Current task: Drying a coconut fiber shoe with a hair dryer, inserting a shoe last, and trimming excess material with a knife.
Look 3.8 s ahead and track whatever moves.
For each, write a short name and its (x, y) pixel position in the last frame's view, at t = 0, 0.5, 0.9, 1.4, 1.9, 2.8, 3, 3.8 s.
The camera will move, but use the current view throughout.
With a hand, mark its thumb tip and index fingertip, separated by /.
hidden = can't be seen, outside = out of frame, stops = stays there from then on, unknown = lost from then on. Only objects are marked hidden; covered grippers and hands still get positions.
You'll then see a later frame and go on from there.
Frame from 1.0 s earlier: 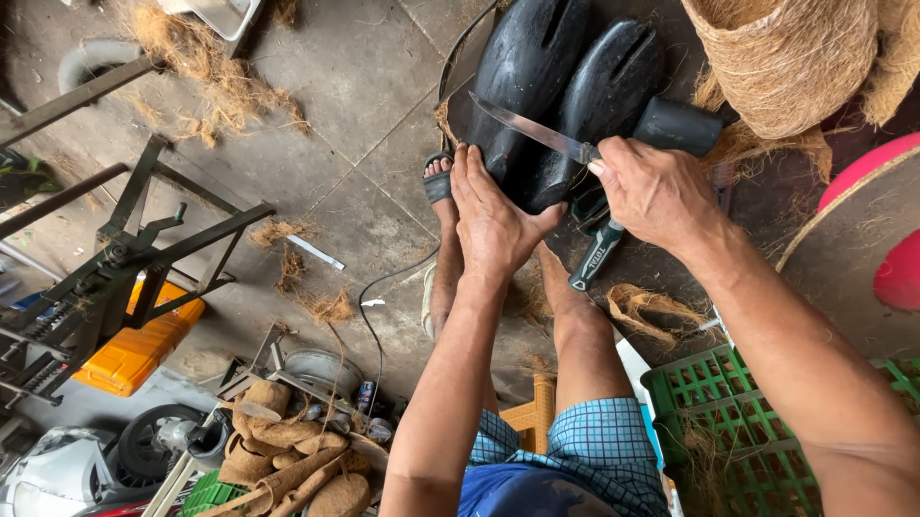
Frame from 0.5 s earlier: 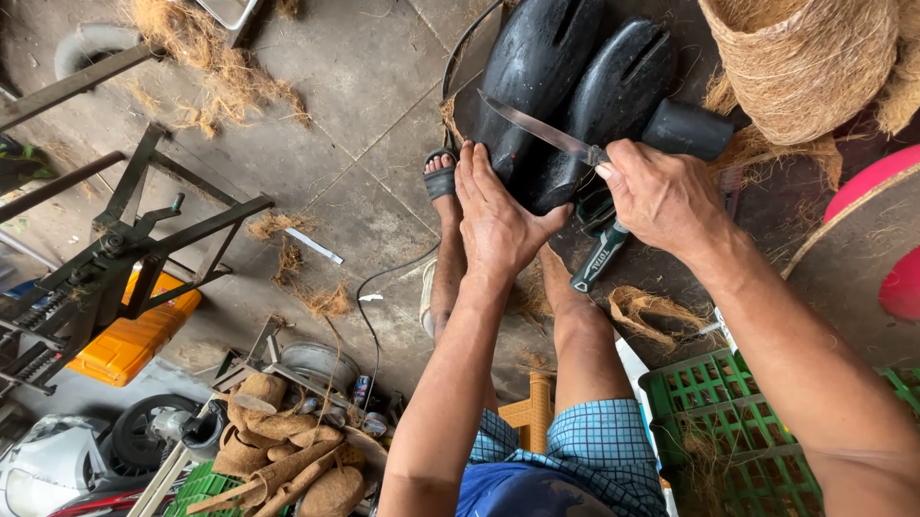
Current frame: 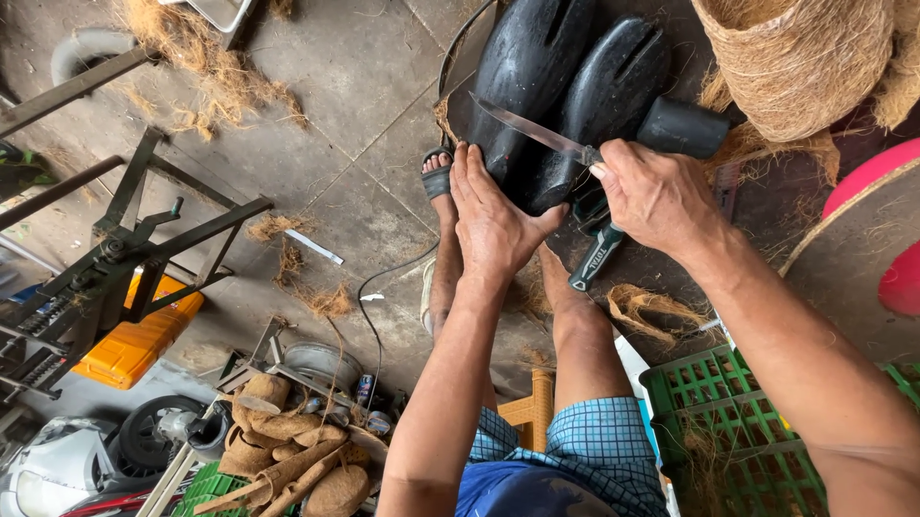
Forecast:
knife with black handle: (553, 139) (568, 150) (553, 140) (586, 162) (563, 150) (589, 163) (568, 149) (572, 123)
right hand: (598, 164)/(602, 163) (613, 166)/(611, 172) (607, 172)/(609, 175) (631, 189)/(632, 189) (611, 180)/(616, 178) (628, 189)/(632, 186) (609, 180)/(615, 176) (612, 163)/(612, 157)

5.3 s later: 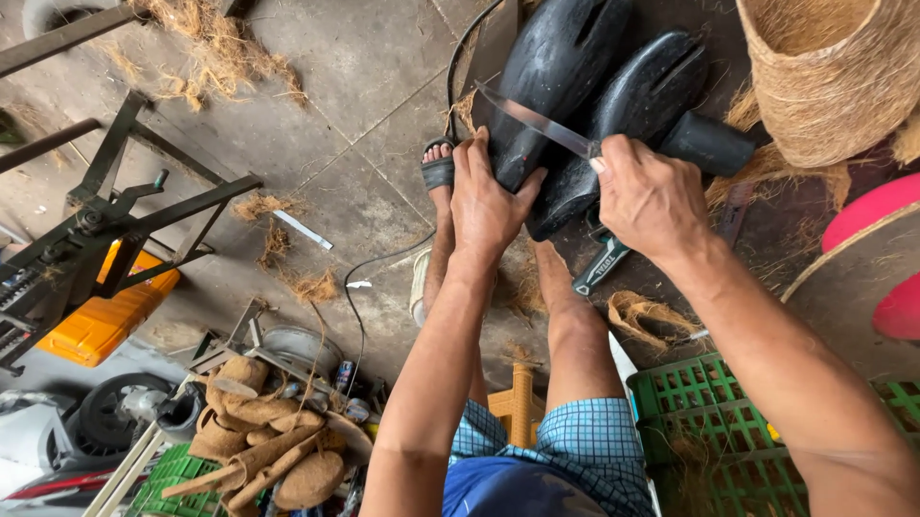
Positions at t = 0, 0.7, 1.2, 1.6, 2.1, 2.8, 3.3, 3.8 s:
knife with black handle: (558, 134) (547, 131) (547, 135) (557, 138) (602, 160) (694, 297) (673, 251) (717, 429)
large coconut fiber shoe: (829, 76) (829, 76) (829, 76) (829, 76) (829, 76) (829, 76) (836, 101) outside
left hand: (544, 178)/(485, 132) (543, 179)/(481, 131) (545, 182)/(481, 135) (545, 180)/(481, 134) (545, 179)/(483, 138) (557, 261)/(528, 198) (780, 89)/(797, 33) outside/(790, 505)
right hand: (602, 169)/(606, 165) (590, 160)/(597, 161) (597, 165)/(598, 159) (606, 171)/(607, 162) (667, 185)/(664, 195) (669, 336)/(665, 328) (648, 286)/(650, 283) (823, 410)/(827, 340)

